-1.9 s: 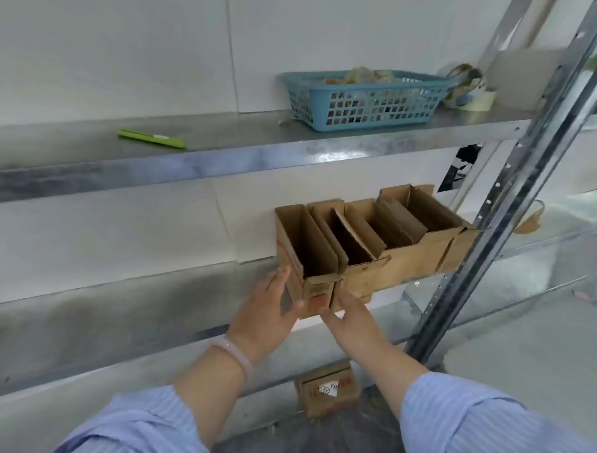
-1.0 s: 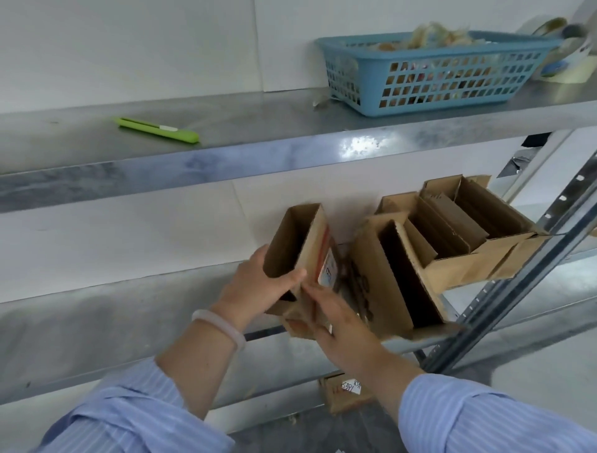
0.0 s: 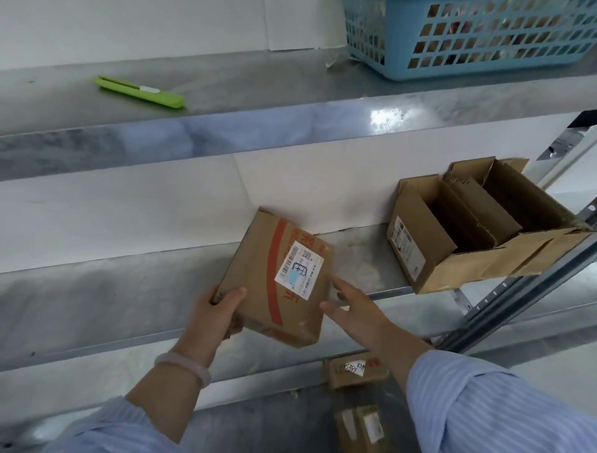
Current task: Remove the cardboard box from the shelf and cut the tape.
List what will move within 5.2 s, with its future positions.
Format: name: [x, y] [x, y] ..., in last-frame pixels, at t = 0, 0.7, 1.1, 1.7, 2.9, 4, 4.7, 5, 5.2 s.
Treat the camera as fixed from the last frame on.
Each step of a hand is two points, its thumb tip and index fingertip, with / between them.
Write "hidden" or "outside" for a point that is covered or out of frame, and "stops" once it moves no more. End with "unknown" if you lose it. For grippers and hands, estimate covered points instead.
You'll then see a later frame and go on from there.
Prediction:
cardboard box with red stripe: [277, 277] [249, 283] [240, 275] stops
cardboard box with black logo and white label: [362, 430] [362, 430] [362, 430] [338, 425] outside [369, 288] [386, 244] [387, 244] [391, 242]
left hand: [246, 287]/[243, 287] [231, 309]/[207, 289] [316, 443]/[317, 393] [324, 443]/[311, 417] outside/[359, 397] [353, 238]/[352, 210] [390, 255]/[370, 221] [385, 259]/[373, 228] [369, 270]/[361, 240]
right hand: [320, 300]/[325, 272] [299, 335]/[314, 300] [359, 442]/[369, 412] [357, 446]/[362, 429] outside/[485, 448] [414, 304]/[423, 285] [437, 252]/[435, 272] [459, 268]/[429, 280] [397, 314]/[393, 320]

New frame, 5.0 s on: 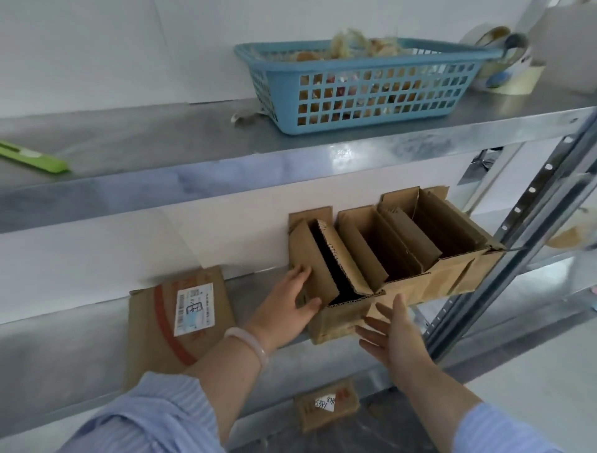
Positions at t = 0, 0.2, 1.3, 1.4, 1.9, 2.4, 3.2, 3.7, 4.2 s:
cardboard box with red stripe: [180, 322] [180, 322] [168, 312] [161, 317] [148, 304] [147, 303] [153, 308] stops
left hand: [320, 295]/[310, 263] [304, 308]/[298, 277] [115, 341]/[121, 311] [99, 336]/[107, 309] [72, 338]/[79, 322] [68, 316]/[65, 292] [80, 333]/[64, 320] [62, 325]/[61, 321] [76, 325]/[66, 313]
right hand: [391, 296]/[368, 310] [341, 349]/[338, 356] [160, 346]/[169, 291] [134, 356]/[144, 286] [106, 342]/[92, 307] [105, 314]/[131, 273] [115, 310]/[120, 295] stops

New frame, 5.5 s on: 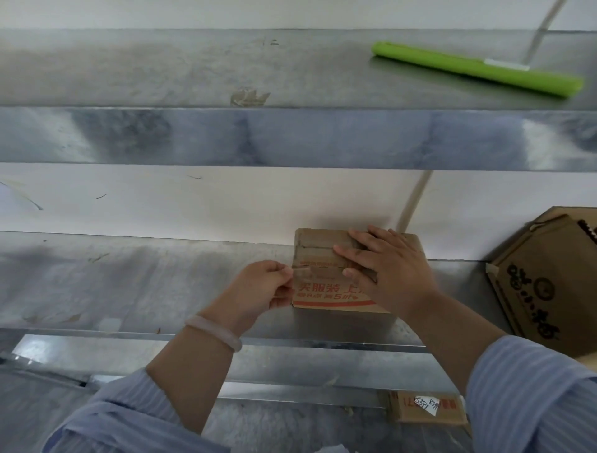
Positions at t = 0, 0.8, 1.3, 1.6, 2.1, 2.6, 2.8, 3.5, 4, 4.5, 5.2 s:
cardboard box with red stripe: [352, 269] [351, 272] [348, 274] [349, 273] [349, 279] [350, 285] [348, 286] stops
left hand: [290, 270]/[295, 281] [302, 264]/[297, 265] [277, 239]/[274, 247] [298, 258]/[300, 258] [304, 248]/[311, 249] [291, 256]/[302, 262] [291, 269]/[295, 271] [284, 254]/[290, 261] [275, 245]/[280, 248] [284, 256]/[283, 269] [284, 257]/[283, 257]
right hand: [347, 265]/[336, 246] [343, 270]/[335, 246] [339, 273]/[335, 254] [337, 273]/[334, 254] [341, 293]/[337, 268] [343, 281]/[335, 269] [333, 285]/[326, 263] [326, 292]/[323, 258] [324, 292]/[319, 251] [321, 291]/[319, 254] [314, 287]/[318, 249]

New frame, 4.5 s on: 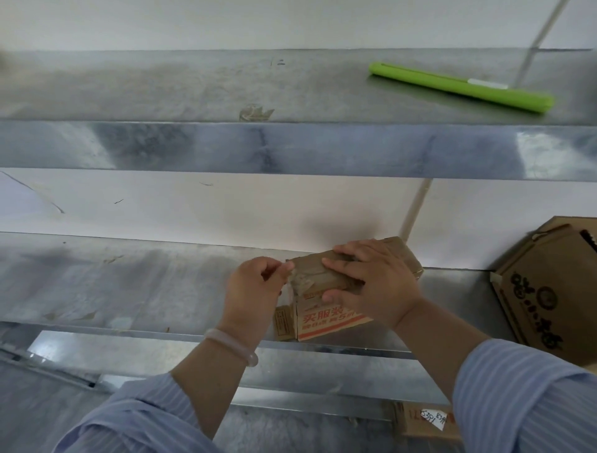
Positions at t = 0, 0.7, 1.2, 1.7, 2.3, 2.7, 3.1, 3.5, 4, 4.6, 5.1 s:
cardboard box with red stripe: [347, 289] [347, 288] [351, 287] [349, 285] [353, 286] [353, 294] [348, 296] [345, 297] [353, 288] [353, 286] [357, 280]
left hand: [288, 259]/[287, 272] [288, 260]/[287, 260] [349, 266]/[346, 248] [383, 274]/[382, 246] [381, 274]/[380, 247] [375, 279]/[377, 259] [373, 280]/[372, 260] [368, 284]/[370, 262] [379, 270]/[372, 252] [381, 266]/[371, 250] [384, 258]/[370, 241]
right hand: [323, 294]/[322, 258] [316, 289]/[321, 254] [394, 265]/[375, 236] [416, 291]/[415, 295] [411, 291]/[415, 293] [411, 278]/[402, 275] [407, 278]/[392, 282] [391, 284]/[386, 285] [432, 252]/[430, 259] [411, 258]/[423, 260] [419, 286]/[414, 277]

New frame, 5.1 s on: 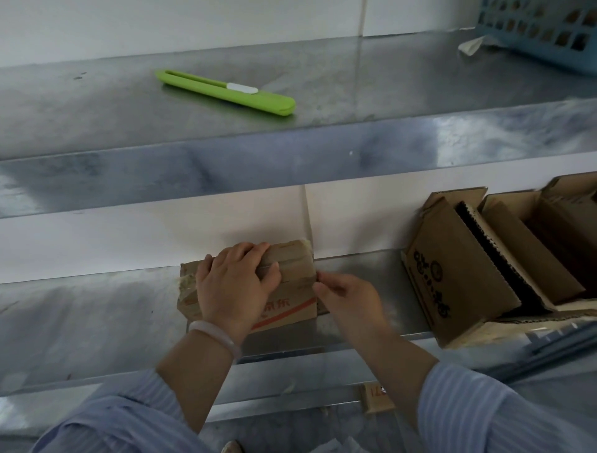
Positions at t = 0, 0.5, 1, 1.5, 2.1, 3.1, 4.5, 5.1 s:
right hand: [316, 283]/[312, 274] [317, 275]/[316, 283] [319, 275]/[314, 287] [315, 273]/[310, 278] [315, 275]/[315, 281] [308, 279]/[311, 281] [312, 277]/[310, 269] [314, 277]/[314, 274]

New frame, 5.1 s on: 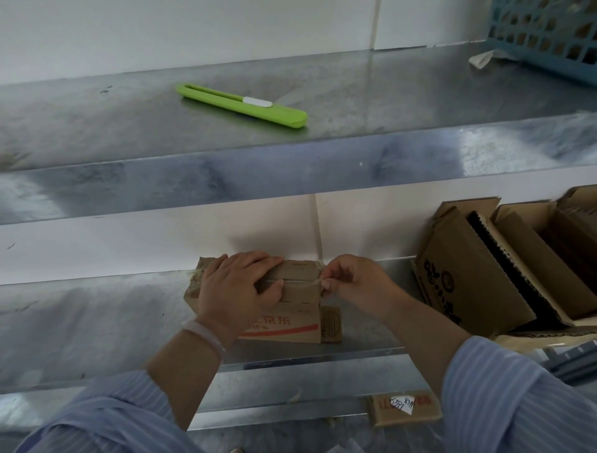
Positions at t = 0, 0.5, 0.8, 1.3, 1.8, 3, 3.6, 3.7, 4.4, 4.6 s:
strip of clear packing tape: hidden hidden hidden hidden [325, 286] [279, 265] [265, 253] [260, 254] [273, 279] [251, 265]
left hand: [280, 278]/[280, 259] [281, 277]/[281, 259] [281, 278]/[280, 259] [281, 278]/[280, 259] [281, 277]/[280, 259] [284, 276]/[290, 266] [264, 261]/[264, 254] [255, 258]/[255, 250] [274, 274]/[272, 269] [237, 265]/[243, 261]
right hand: [323, 285]/[323, 282] [321, 295]/[318, 288] [324, 293]/[319, 292] [324, 291]/[326, 293] [324, 299]/[322, 286] [281, 253]/[283, 257] [293, 273]/[295, 251] [290, 280]/[287, 258] [288, 294]/[289, 282] [289, 293]/[288, 280]

